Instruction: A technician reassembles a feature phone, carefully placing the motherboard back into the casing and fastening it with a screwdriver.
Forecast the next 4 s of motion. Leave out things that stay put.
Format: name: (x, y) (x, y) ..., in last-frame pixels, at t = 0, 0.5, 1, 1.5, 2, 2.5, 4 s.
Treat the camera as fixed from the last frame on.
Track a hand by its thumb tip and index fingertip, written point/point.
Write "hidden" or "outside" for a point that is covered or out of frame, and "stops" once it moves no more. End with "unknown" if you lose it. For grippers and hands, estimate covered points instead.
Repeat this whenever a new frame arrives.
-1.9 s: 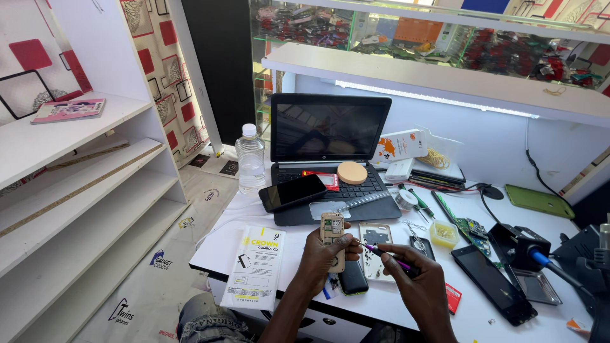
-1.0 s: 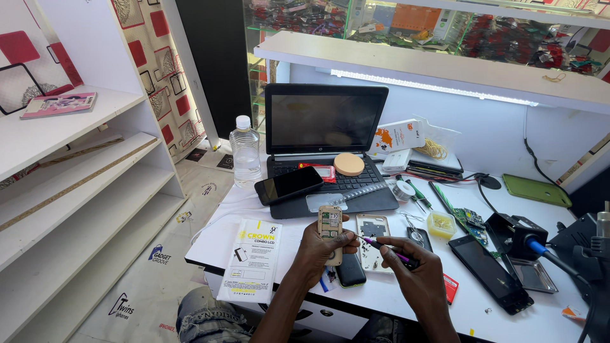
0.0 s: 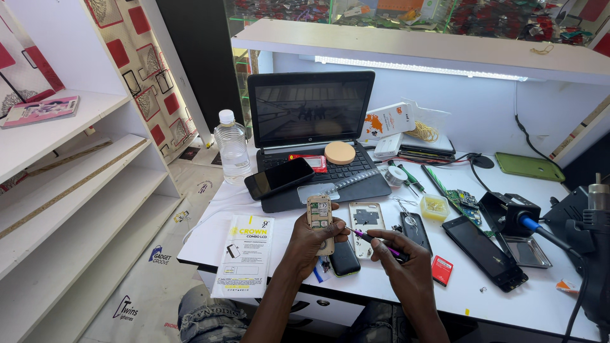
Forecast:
purple and black screwdriver: (379, 245) (377, 243) (381, 245) (382, 248) (381, 246) (385, 246) (364, 242)
left hand: (343, 223)/(338, 207) (344, 223)/(338, 208) (344, 225)/(339, 210) (343, 228)/(341, 210) (345, 227)/(343, 208) (348, 231)/(346, 210) (299, 203)/(342, 208)
right hand: (374, 240)/(368, 232) (375, 237)/(368, 231) (375, 240)/(368, 234) (380, 240)/(372, 234) (381, 239)/(373, 233) (381, 242)/(375, 235) (357, 238)/(351, 233)

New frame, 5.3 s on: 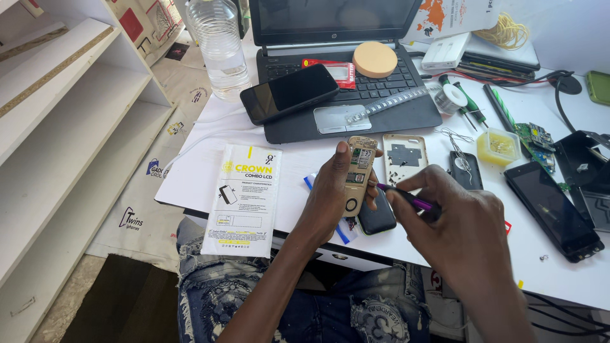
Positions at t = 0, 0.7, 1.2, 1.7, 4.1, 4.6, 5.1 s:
purple and black screwdriver: (405, 197) (405, 196) (409, 197) (405, 199) hidden outside (468, 199)

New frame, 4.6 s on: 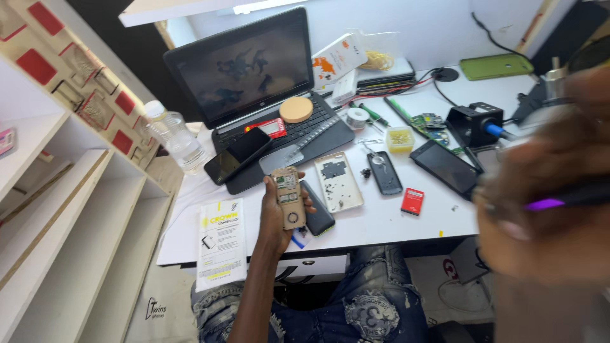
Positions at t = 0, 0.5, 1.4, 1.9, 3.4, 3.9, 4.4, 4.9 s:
purple and black screwdriver: (567, 198) (343, 184) (362, 183) (363, 186) (350, 187) (346, 185) (350, 172) (328, 180)
left hand: (266, 178)/(303, 175) (260, 175)/(301, 170) (261, 177)/(293, 174) (262, 177)/(294, 174) (251, 181)/(297, 173) (251, 183)/(299, 175) (256, 176)/(295, 171) (304, 175)/(302, 167)
right hand: (584, 185)/(587, 100) (332, 191)/(324, 173) (354, 182)/(351, 175) (356, 186)/(353, 180) (345, 191)/(349, 190) (340, 186)/(338, 187) (340, 173)/(343, 170) (310, 177)/(313, 175)

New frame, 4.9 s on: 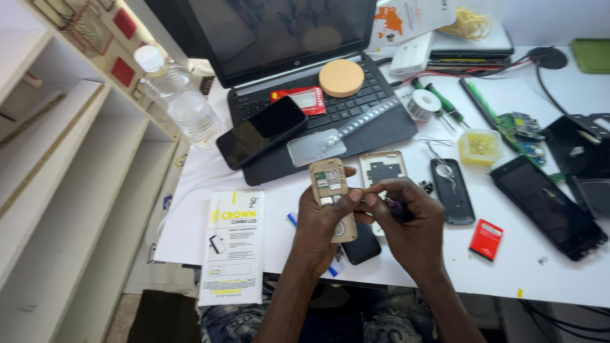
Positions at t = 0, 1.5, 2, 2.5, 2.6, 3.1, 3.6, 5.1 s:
gold feature phone: (333, 199) (333, 208) (331, 204) (317, 201) stops
purple and black screwdriver: (394, 206) (425, 236) (430, 234) (370, 265) (368, 262) (371, 255) (372, 255) (353, 259)
left hand: (360, 193)/(354, 173) (366, 213)/(358, 185) (311, 183)/(351, 169) (252, 193)/(326, 156) (252, 192)/(326, 156) (259, 194)/(332, 158) (259, 193)/(332, 160) (265, 194)/(334, 163)
right hand: (369, 196)/(373, 194) (405, 234)/(399, 218) (411, 229)/(409, 215) (355, 260)/(347, 252) (353, 258)/(345, 250) (363, 263)/(369, 247) (358, 247)/(390, 271) (338, 265)/(339, 228)

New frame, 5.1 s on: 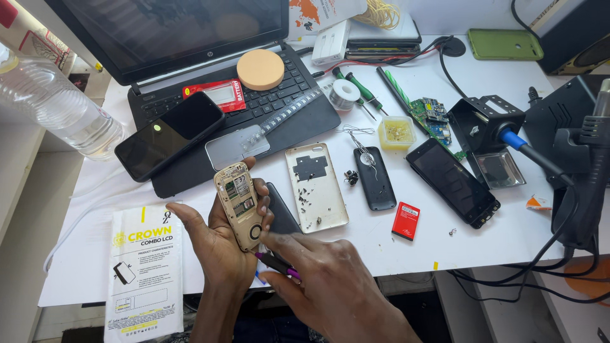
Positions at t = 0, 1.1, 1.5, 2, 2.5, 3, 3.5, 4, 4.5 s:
gold feature phone: (240, 207) (247, 212) (254, 215) (253, 215) (249, 212) stops
purple and black screwdriver: (277, 265) (395, 183) (371, 200) (308, 230) (325, 205) (325, 239) (321, 232) (319, 230) (325, 226)
left hand: (168, 208)/(252, 163) (196, 191)/(267, 175) (218, 190)/(276, 177) (277, 206)/(277, 176) (272, 202)/(268, 172) (268, 196)/(267, 168) (268, 194)/(267, 167) (267, 195)/(266, 167) (272, 198)/(268, 169)
right hand: (261, 274)/(260, 234) (388, 188)/(401, 191) (347, 199)/(353, 195) (281, 223)/(284, 209) (292, 227)/(302, 176) (305, 233)/(311, 217) (303, 229)/(304, 212) (299, 227)/(301, 211) (307, 218)/(308, 211)

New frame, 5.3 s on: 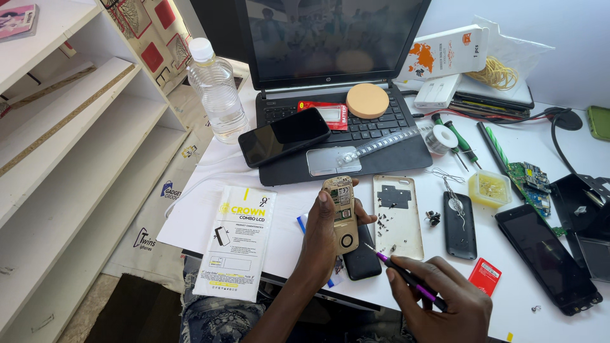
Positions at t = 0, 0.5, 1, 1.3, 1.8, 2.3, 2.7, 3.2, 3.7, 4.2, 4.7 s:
purple and black screwdriver: (407, 276) (400, 279) (394, 270) (395, 268) (397, 267) (396, 265) (399, 264) (399, 267) (392, 270) (391, 270) (455, 206)
left hand: (324, 194)/(358, 181) (326, 194)/(359, 181) (330, 195)/(361, 183) (330, 193)/(360, 183) (330, 192)/(360, 185) (328, 191)/(358, 189) (330, 190)/(358, 193) (330, 190)/(360, 191) (337, 191)/(361, 194) (337, 193)/(361, 198) (326, 190)/(358, 188)
right hand: (388, 271)/(392, 255) (384, 272)/(383, 260) (389, 280)/(394, 254) (380, 282)/(388, 235) (386, 271)/(400, 271) (384, 258)/(408, 279) (386, 258)/(410, 277) (387, 255)/(413, 285) (381, 268)/(397, 272) (378, 263)/(391, 270) (464, 215)/(457, 188)

